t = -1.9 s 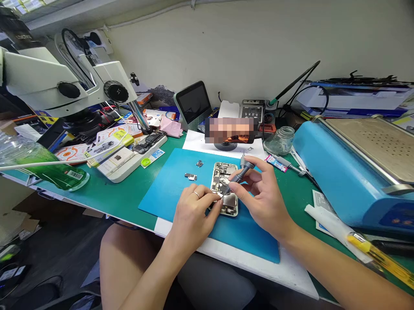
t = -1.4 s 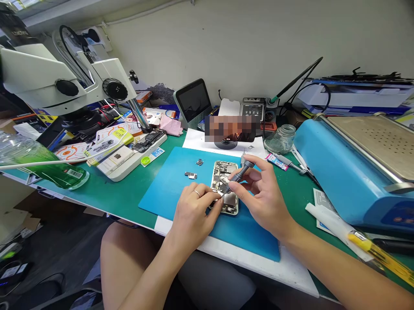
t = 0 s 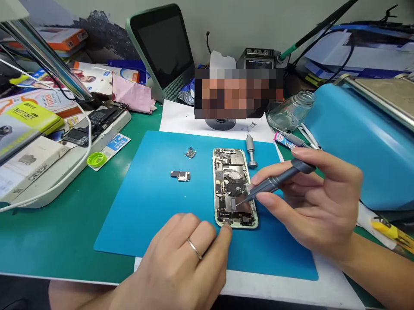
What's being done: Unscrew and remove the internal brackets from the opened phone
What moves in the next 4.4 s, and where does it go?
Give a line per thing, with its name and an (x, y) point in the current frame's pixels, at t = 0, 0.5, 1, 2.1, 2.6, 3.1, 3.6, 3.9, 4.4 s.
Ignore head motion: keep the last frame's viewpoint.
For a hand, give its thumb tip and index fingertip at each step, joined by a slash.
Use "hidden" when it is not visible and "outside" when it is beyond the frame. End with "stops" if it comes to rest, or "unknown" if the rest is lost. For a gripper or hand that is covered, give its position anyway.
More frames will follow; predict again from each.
dark grey precision screwdriver: (273, 183) (269, 196) (263, 204) (257, 212) (263, 206) (275, 214) (272, 214) (272, 214) (275, 213)
left hand: (221, 242)/(232, 226) (226, 240)/(232, 216) (226, 241)/(232, 216) (228, 242)/(233, 214) (227, 245)/(232, 215) (223, 235)/(228, 209) (220, 232)/(228, 227) (217, 228)/(225, 227) (218, 230)/(223, 226)
right hand: (258, 192)/(294, 153) (252, 207)/(279, 170) (251, 211)/(276, 183) (264, 214)/(257, 199) (257, 211)/(273, 181) (264, 221)/(298, 190) (271, 219)/(309, 194) (265, 219)/(310, 190) (265, 218)/(320, 191)

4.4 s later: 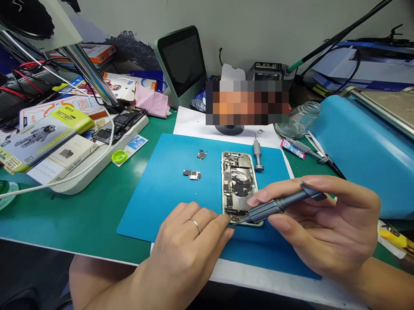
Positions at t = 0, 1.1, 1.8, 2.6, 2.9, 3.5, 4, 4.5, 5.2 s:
left hand: (226, 224)/(231, 221) (226, 226)/(233, 227) (227, 229)/(233, 226) (228, 228)/(230, 232) (228, 227)/(233, 227) (229, 230)/(235, 228) (230, 231)/(234, 224) (227, 228)/(229, 235) (232, 232)/(232, 223)
right hand: (270, 212)/(313, 183) (272, 211)/(308, 180) (266, 215)/(299, 176) (264, 212)/(295, 176) (263, 211)/(293, 177) (265, 213)/(293, 178) (263, 211)/(294, 175) stops

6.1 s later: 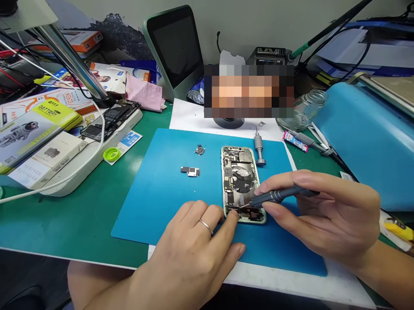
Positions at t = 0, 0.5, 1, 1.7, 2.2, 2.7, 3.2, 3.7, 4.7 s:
dark grey precision screwdriver: (277, 195) (276, 196) (274, 199) (273, 208) (270, 204) (266, 207) stops
right hand: (264, 202)/(288, 173) (263, 200)/(286, 174) (263, 204)/(283, 180) (277, 213)/(281, 198) (280, 208)/(274, 192) (276, 212)/(271, 196) (271, 208)/(273, 192) (270, 209)/(267, 198) (277, 212)/(267, 202)

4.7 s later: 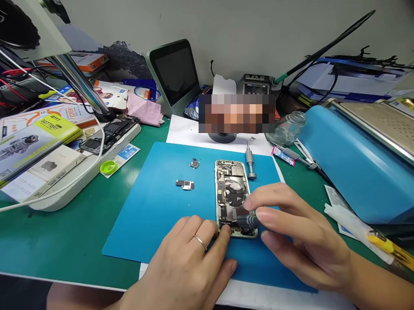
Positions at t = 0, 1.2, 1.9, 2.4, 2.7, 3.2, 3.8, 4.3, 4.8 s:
dark grey precision screwdriver: (252, 221) (255, 217) (250, 214) (249, 212) (249, 208) (264, 229) (288, 225) (254, 228) (249, 226)
left hand: (231, 256)/(234, 227) (233, 256)/(233, 227) (232, 256)/(231, 228) (233, 257)/(231, 229) (233, 257)/(232, 228) (218, 235)/(223, 221) (206, 226)/(210, 231) (203, 223)/(205, 228) (204, 226)/(207, 230)
right hand: (264, 226)/(250, 217) (254, 225)/(267, 203) (249, 223)/(255, 200) (247, 218)/(259, 196) (247, 215)/(258, 190) (255, 235)/(299, 220) unknown

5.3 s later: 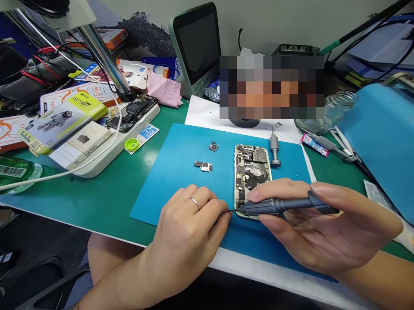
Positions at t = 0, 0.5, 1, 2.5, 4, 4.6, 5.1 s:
dark grey precision screwdriver: (279, 206) (278, 204) (285, 197) (271, 191) (266, 195) (261, 194) (262, 194)
left hand: (224, 207)/(226, 212) (223, 208)/(226, 214) (230, 211)/(226, 207) (238, 222)/(241, 206) (247, 230)/(245, 205) (247, 232)/(245, 206) (247, 226)/(246, 209)
right hand: (259, 215)/(312, 184) (258, 213)/(308, 180) (262, 202)/(322, 171) (259, 206)/(255, 185) (267, 204)/(284, 179) (266, 203)/(268, 178) (269, 207)/(272, 181)

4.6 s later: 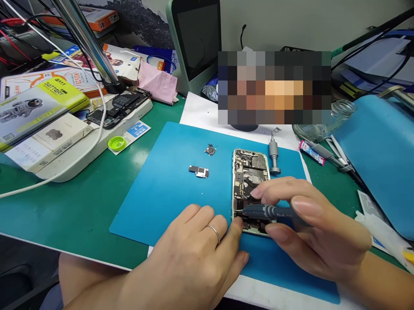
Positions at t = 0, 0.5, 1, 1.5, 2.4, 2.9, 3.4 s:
left hand: (246, 249)/(244, 218) (247, 243)/(245, 222) (249, 249)/(246, 218) (247, 251)/(245, 218) (249, 244)/(245, 223) stops
right hand: (271, 220)/(287, 199) (276, 225)/(295, 206) (272, 217)/(282, 201) (272, 216)/(297, 194) (279, 217)/(297, 199) (290, 227)/(290, 212) (287, 227)/(299, 209)

